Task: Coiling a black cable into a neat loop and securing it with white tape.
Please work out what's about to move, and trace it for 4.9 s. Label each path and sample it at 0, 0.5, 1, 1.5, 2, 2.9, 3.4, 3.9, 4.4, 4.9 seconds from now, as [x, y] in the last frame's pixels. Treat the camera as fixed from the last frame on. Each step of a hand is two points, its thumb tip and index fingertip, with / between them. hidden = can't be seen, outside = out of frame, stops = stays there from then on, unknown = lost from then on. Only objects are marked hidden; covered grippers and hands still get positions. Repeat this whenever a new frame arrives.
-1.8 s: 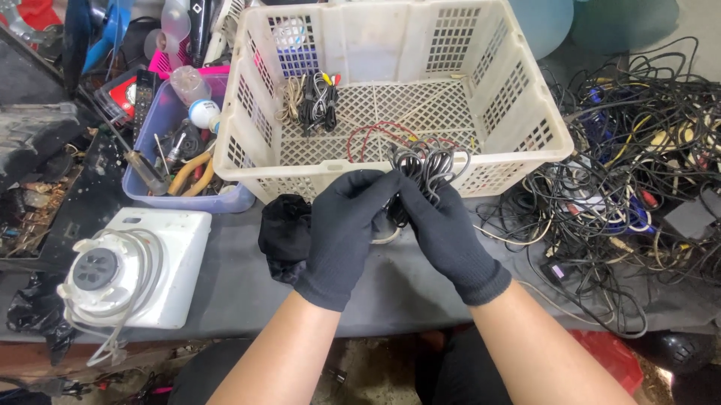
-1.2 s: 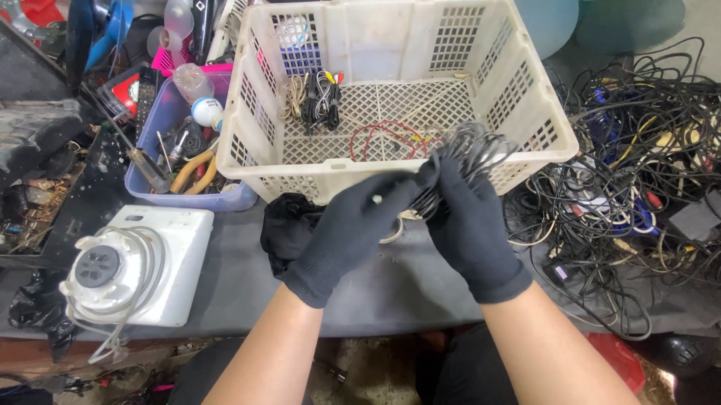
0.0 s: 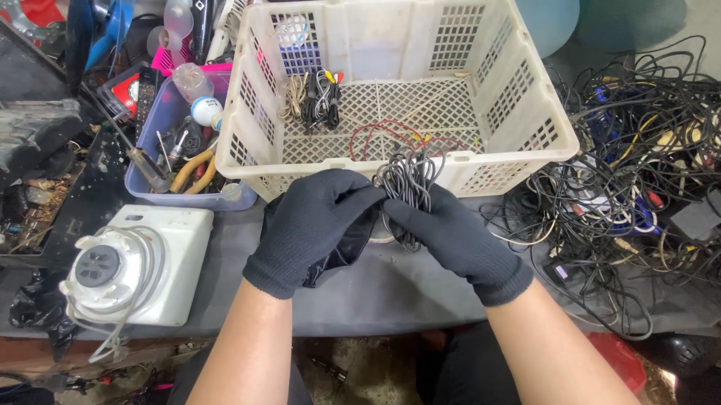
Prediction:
coiled black cable: [408, 197] [409, 195] [402, 202] [411, 196] [403, 210] [400, 237] [385, 244] [374, 246] [372, 233] [370, 258]
left hand: [377, 190]/[379, 186] [379, 196]/[383, 188] [393, 224]/[384, 208] [369, 190]/[364, 162] [384, 221]/[395, 173] [403, 243]/[410, 213] [390, 243]/[390, 220] [396, 241]/[393, 230] [393, 243]/[384, 227] [383, 244]/[373, 241]
right hand: [390, 201]/[393, 218] [383, 192]/[391, 209] [387, 208]/[392, 226] [396, 201]/[398, 220] [393, 225]/[397, 242] [375, 258]/[375, 229] [378, 255]/[369, 235] [384, 256]/[373, 231] [382, 243]/[373, 224] [375, 275]/[374, 255]

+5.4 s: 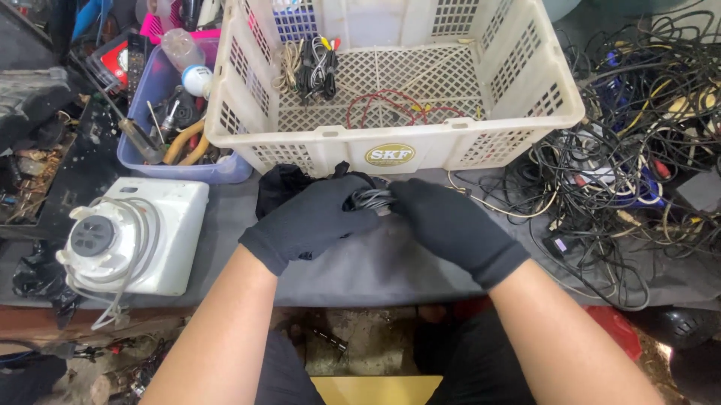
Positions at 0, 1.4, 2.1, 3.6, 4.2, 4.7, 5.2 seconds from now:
coiled black cable: [374, 201] [408, 172] [416, 170] [418, 169] [417, 170] [429, 163] [418, 170]
white tape roll: [374, 183] [371, 199] [381, 196] [371, 193] [361, 185] [362, 186] [366, 192]
left hand: [384, 221]/[375, 209] [346, 215]/[344, 206] [387, 211]/[383, 207] [340, 189]/[352, 185] [338, 165]/[358, 165] [338, 168]/[358, 164] [360, 175]/[363, 178]
right hand: [395, 214]/[393, 188] [411, 180]/[416, 182] [420, 181]/[424, 182] [405, 172]/[405, 187] [403, 178]/[394, 178] [400, 176]/[399, 183] [390, 188]/[402, 195]

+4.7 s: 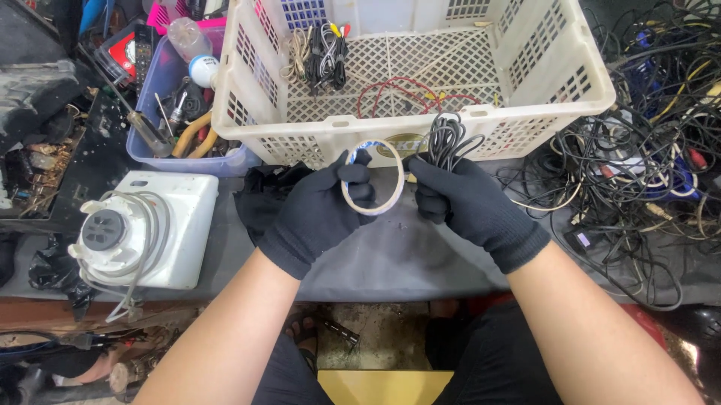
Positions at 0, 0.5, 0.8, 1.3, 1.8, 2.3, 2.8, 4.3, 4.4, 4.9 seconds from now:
coiled black cable: [444, 152] [432, 160] [447, 154] [454, 154] [437, 172] [457, 168] [460, 169] [452, 163] [450, 161] [436, 152]
white tape roll: [373, 178] [376, 185] [389, 175] [394, 175] [389, 194] [396, 193] [399, 196] [396, 191] [392, 186] [382, 178]
left hand: [347, 159]/[368, 154] [370, 165]/[374, 169] [370, 160]/[374, 161] [392, 193]/[389, 177] [399, 199]/[399, 187] [400, 198]/[402, 184] [407, 194]/[410, 182] [392, 185]/[406, 175] [386, 184]/[390, 171] [361, 165]/[370, 162]
right hand: [413, 166]/[412, 174] [402, 179]/[415, 187] [409, 172]/[422, 184] [415, 160]/[424, 189] [400, 186]/[406, 179] [423, 194]/[414, 188] [423, 200]/[416, 187] [423, 189]/[419, 189] [419, 188]/[423, 192] [408, 178]/[411, 182]

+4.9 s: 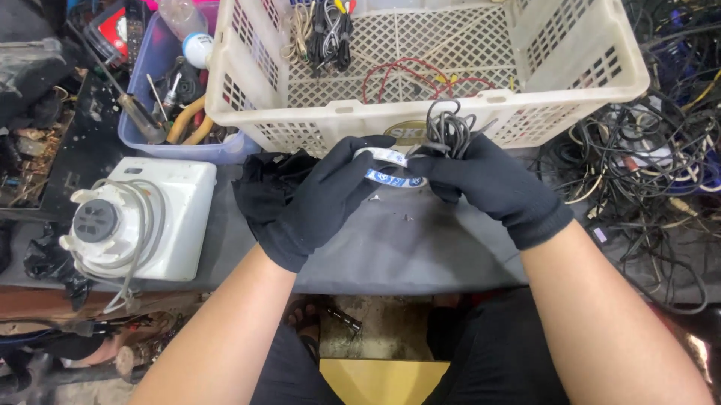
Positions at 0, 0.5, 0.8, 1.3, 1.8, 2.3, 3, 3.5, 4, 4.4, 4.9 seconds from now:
coiled black cable: [448, 141] [443, 160] [451, 159] [441, 151] [444, 157] [461, 153] [473, 168] [465, 172] [463, 172] [458, 166] [461, 163]
white tape roll: [390, 168] [384, 182] [384, 189] [374, 186] [383, 190] [392, 182] [394, 184] [400, 190] stops
left hand: [367, 154]/[376, 150] [398, 183]/[396, 167] [399, 188]/[393, 175] [388, 185]/[381, 170] [401, 190]/[394, 172] [396, 175]/[389, 167] [385, 176]/[384, 186] [392, 177]/[394, 190] [384, 178]/[395, 181] [389, 173]/[394, 180] [393, 170]/[396, 176]
right hand: [418, 169]/[420, 173] [406, 184]/[426, 198] [414, 189]/[429, 205] [403, 182]/[403, 174] [408, 185]/[421, 195] [426, 181]/[420, 177] [426, 190]/[429, 196] [422, 195]/[417, 188] [427, 197]/[418, 188] [421, 193]/[412, 184] [417, 186]/[411, 193]

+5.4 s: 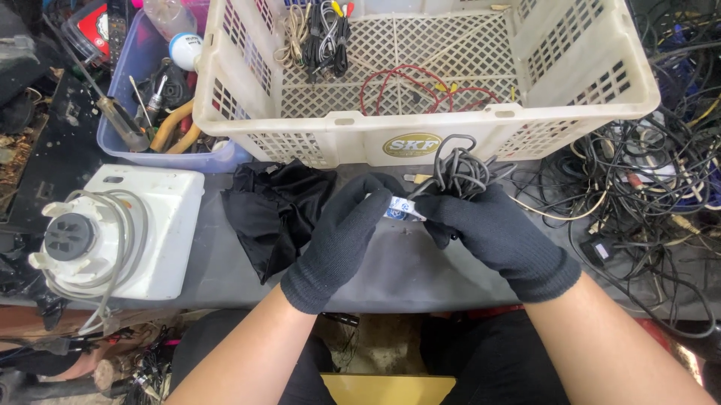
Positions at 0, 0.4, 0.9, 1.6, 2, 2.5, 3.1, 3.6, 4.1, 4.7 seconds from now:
coiled black cable: [460, 177] [458, 175] [457, 174] [461, 193] [450, 207] [449, 204] [444, 204] [441, 198] [442, 201] [450, 183]
white tape roll: [400, 208] [394, 204] [396, 204] [402, 209] [393, 221] [397, 217] [393, 216] [394, 220] [398, 226] [394, 194]
left hand: [385, 187]/[391, 196] [381, 176]/[383, 186] [387, 177]/[389, 183] [395, 209]/[401, 221] [398, 219]/[404, 230] [399, 214]/[396, 227] [401, 214]/[396, 224] [389, 210]/[380, 236] [394, 214]/[382, 235] [392, 202]/[397, 219]
right hand: [417, 203]/[422, 222] [412, 206]/[415, 219] [411, 207]/[422, 225] [416, 210]/[420, 214] [418, 225]/[416, 215] [410, 224]/[406, 211] [406, 228]/[407, 203] [405, 227]/[405, 217] [406, 221]/[413, 227] [401, 193]/[406, 180]

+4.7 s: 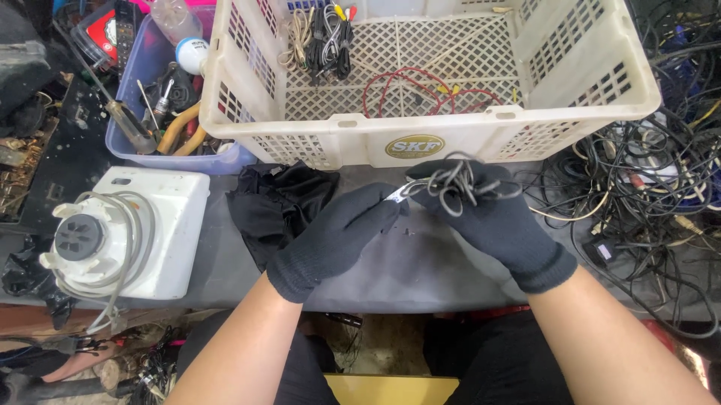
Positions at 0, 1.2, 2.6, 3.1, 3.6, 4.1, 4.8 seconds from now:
coiled black cable: [453, 185] [432, 198] [393, 218] [406, 208] [451, 181] [405, 220] [402, 213]
left hand: [395, 203]/[400, 220] [398, 190]/[409, 195] [412, 199]/[413, 199] [404, 193]/[404, 196] [407, 200]/[413, 198] [407, 205]/[409, 196] [408, 210]/[406, 194]
right hand: [404, 194]/[410, 181] [411, 189]/[415, 172] [407, 201]/[408, 183] [409, 205]/[410, 170] [421, 187]/[424, 182] [412, 202]/[409, 183] [405, 204]/[407, 173]

